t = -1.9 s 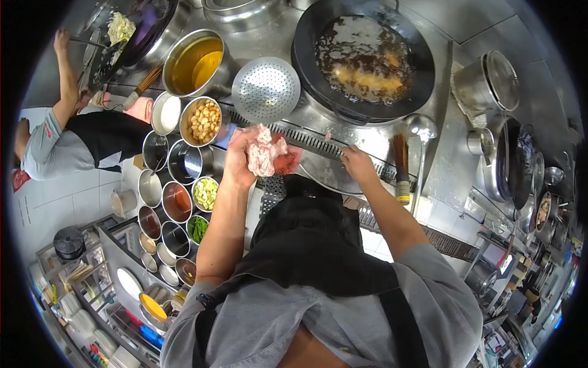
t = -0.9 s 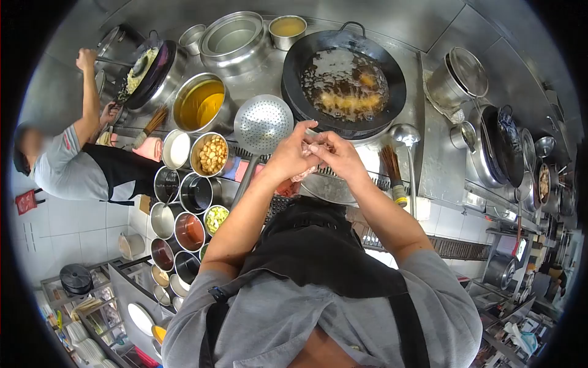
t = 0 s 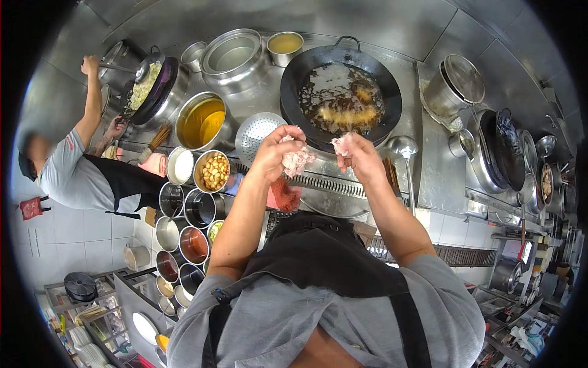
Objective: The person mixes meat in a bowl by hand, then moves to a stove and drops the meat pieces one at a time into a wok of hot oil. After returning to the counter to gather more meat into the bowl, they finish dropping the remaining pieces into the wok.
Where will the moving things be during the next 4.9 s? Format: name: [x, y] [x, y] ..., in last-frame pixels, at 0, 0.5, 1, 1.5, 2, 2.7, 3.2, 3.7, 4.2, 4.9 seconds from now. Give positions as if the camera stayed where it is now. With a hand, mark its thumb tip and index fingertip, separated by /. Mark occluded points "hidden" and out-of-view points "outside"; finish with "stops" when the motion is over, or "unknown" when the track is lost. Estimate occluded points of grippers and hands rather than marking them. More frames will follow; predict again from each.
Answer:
clump of raw meat: [295, 160] [287, 166] [278, 172] [281, 176] [316, 166] [307, 162] [311, 162] [315, 160] [308, 153] [290, 149]
raw meat piece: [341, 145] [350, 137] [356, 130] hidden hidden hidden hidden hidden hidden hidden
left hand: [299, 144]/[301, 131] [282, 148]/[285, 138] [268, 154]/[270, 144] [272, 159]/[273, 147] [309, 142]/[315, 134] [309, 157]/[307, 146] [313, 157]/[315, 144] [313, 151]/[314, 145] [307, 145]/[307, 136] [290, 140]/[287, 133]
right hand: [344, 135]/[339, 143] [377, 151]/[379, 170] [353, 124]/[356, 126] [338, 155]/[339, 138] [326, 169]/[330, 160] [325, 155]/[323, 151] [327, 149]/[326, 150] [321, 157]/[323, 157] [336, 146]/[335, 150] [340, 154]/[337, 148]

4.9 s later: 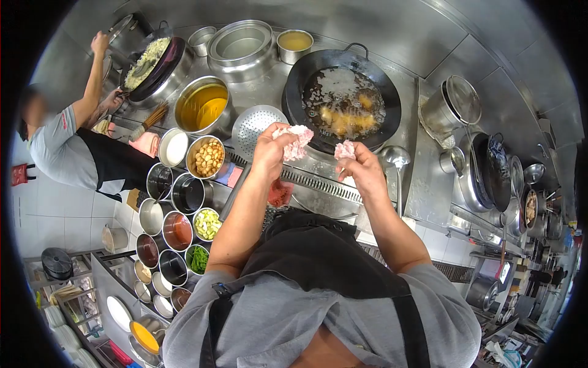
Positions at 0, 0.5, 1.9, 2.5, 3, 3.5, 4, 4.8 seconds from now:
clump of raw meat: [294, 142] [299, 152] [307, 163] [330, 166] [297, 152] [305, 166] [293, 169] [297, 161]
raw meat piece: [345, 151] [359, 163] hidden hidden hidden hidden hidden hidden
raw meat piece: hidden hidden hidden hidden [345, 167] [371, 164] hidden hidden
left hand: [295, 134]/[293, 126] [300, 145]/[298, 136] [296, 156]/[304, 149] [328, 147]/[333, 139] [292, 135]/[297, 127] [303, 148]/[308, 142] [291, 152]/[293, 145] [295, 159]/[293, 142]
right hand: [343, 153]/[341, 147] [368, 145]/[362, 155] [403, 111]/[400, 102] [352, 160]/[347, 159] [344, 167]/[341, 169] [376, 145]/[375, 148] [382, 137]/[382, 143] [385, 131]/[384, 119]

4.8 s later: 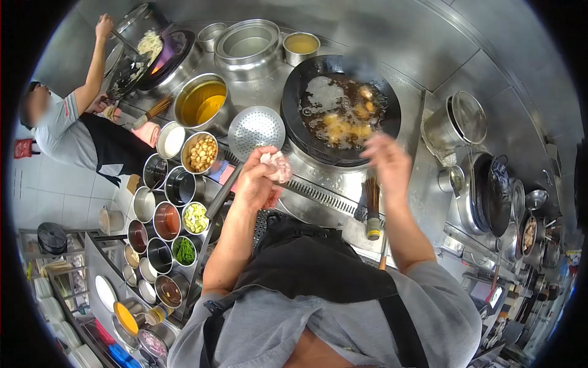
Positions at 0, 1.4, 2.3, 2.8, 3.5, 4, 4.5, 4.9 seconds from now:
clump of raw meat: [277, 167] [313, 161] [291, 153] [286, 160] [270, 172] [275, 173] [296, 174] [282, 169]
raw meat piece: hidden hidden [339, 163] [335, 150] [330, 136] hidden hidden hidden
left hand: [275, 165]/[275, 148] [309, 151]/[311, 142] [293, 141]/[295, 138] [288, 148]/[289, 145] [267, 165]/[270, 156] [264, 165]/[278, 155] [297, 167]/[301, 158] [287, 152]/[293, 152]
right hand: [372, 144]/[374, 131] [327, 161]/[324, 160] [344, 147]/[340, 152] [358, 152]/[363, 163] [328, 132]/[335, 131] [310, 168]/[310, 152] [300, 173]/[302, 165] [319, 165]/[314, 162]

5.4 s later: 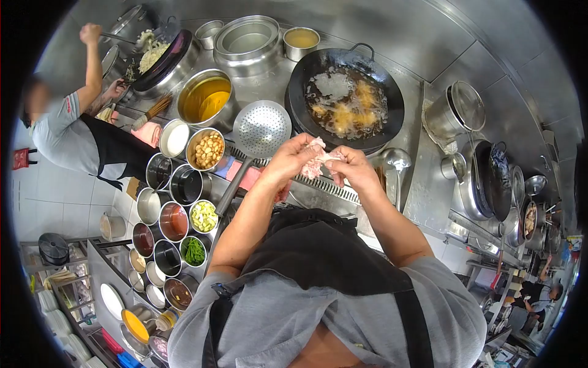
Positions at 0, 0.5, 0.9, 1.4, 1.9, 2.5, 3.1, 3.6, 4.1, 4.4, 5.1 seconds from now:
clump of raw meat: [313, 159] [301, 149] [302, 151] [305, 159] [326, 161] [313, 154] [295, 138] [299, 147] [297, 148] [325, 147] [303, 136]
raw meat piece: [334, 158] [372, 157] hidden hidden hidden hidden hidden hidden hidden hidden hidden
raw meat piece: hidden hidden hidden hidden hidden [341, 160] [356, 160] hidden hidden hidden hidden
left hand: [318, 144]/[321, 144] [302, 134]/[304, 135] [305, 144]/[306, 143] [302, 151]/[306, 145] [322, 148]/[322, 141] [314, 150]/[314, 139] [290, 132]/[287, 123] [294, 143]/[294, 131] [293, 147]/[293, 134] [317, 152]/[319, 134] [310, 139]/[307, 127]
right hand: [328, 159]/[331, 159] [376, 136]/[373, 144] [372, 122]/[376, 136] [382, 121]/[381, 112] [335, 153]/[332, 148] [338, 159]/[338, 158] [358, 142]/[359, 146] [361, 130]/[371, 140] [399, 107]/[398, 99] [337, 152]/[338, 136] [340, 151]/[337, 148]

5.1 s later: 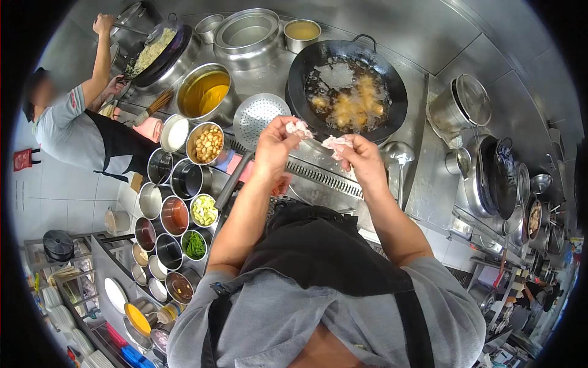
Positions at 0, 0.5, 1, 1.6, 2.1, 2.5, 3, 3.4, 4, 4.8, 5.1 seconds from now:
clump of raw meat: [299, 130] [302, 148] [290, 158] [277, 169] [351, 140] [402, 121] [387, 98] hidden hidden hidden hidden
raw meat piece: [337, 145] [355, 154] [340, 133] [323, 111] hidden hidden hidden hidden hidden hidden hidden
left hand: [306, 133]/[304, 120] [309, 141]/[309, 136] [270, 130]/[269, 155] [283, 173]/[281, 156] [334, 159]/[336, 145] [321, 171]/[321, 161] [304, 199]/[300, 190] [249, 285]/[242, 277] outside outside [222, 350]/[211, 347]
right hand: [337, 145]/[335, 142] [350, 139]/[356, 141] [356, 121]/[358, 132] [340, 109]/[341, 102] [382, 145]/[375, 162] [404, 117]/[399, 118] [396, 90]/[396, 83] [280, 251]/[270, 241] [233, 335]/[227, 330] outside/[229, 363] [231, 328]/[235, 322]

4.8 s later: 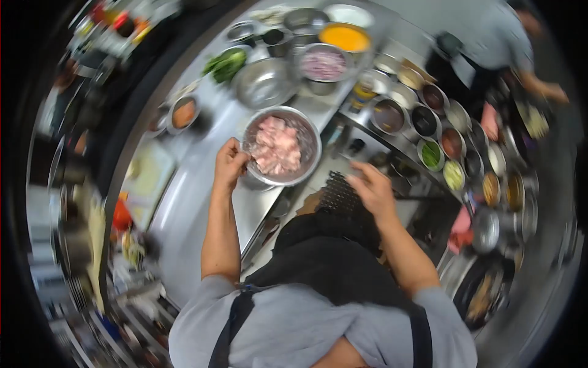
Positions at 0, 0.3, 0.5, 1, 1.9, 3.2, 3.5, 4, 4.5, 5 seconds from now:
steel bowl of raw meat: [280, 145] [421, 187] [448, 201] [451, 206] [495, 276] [488, 293] [485, 293] [488, 298] [450, 327] [441, 329]
strip of raw meat: hidden hidden hidden hidden hidden hidden [505, 290] [526, 289] [535, 281] [502, 273]
left hand: [248, 153]/[240, 154] [371, 163]/[373, 147] [415, 206]/[432, 172] [435, 199]/[452, 193] [477, 250]/[483, 251] [492, 275]/[492, 283] [510, 287]/[510, 293] [531, 289]/[531, 291] [540, 278]/[540, 282] [509, 274]/[509, 274]
right hand: [353, 176]/[356, 166] [414, 196]/[416, 202] [435, 211]/[435, 219] [439, 211]/[439, 213] [471, 272]/[469, 273] [465, 305]/[460, 309] [461, 305]/[456, 308] [462, 310]/[458, 310] [426, 340]/[426, 340] [416, 343]/[417, 342]

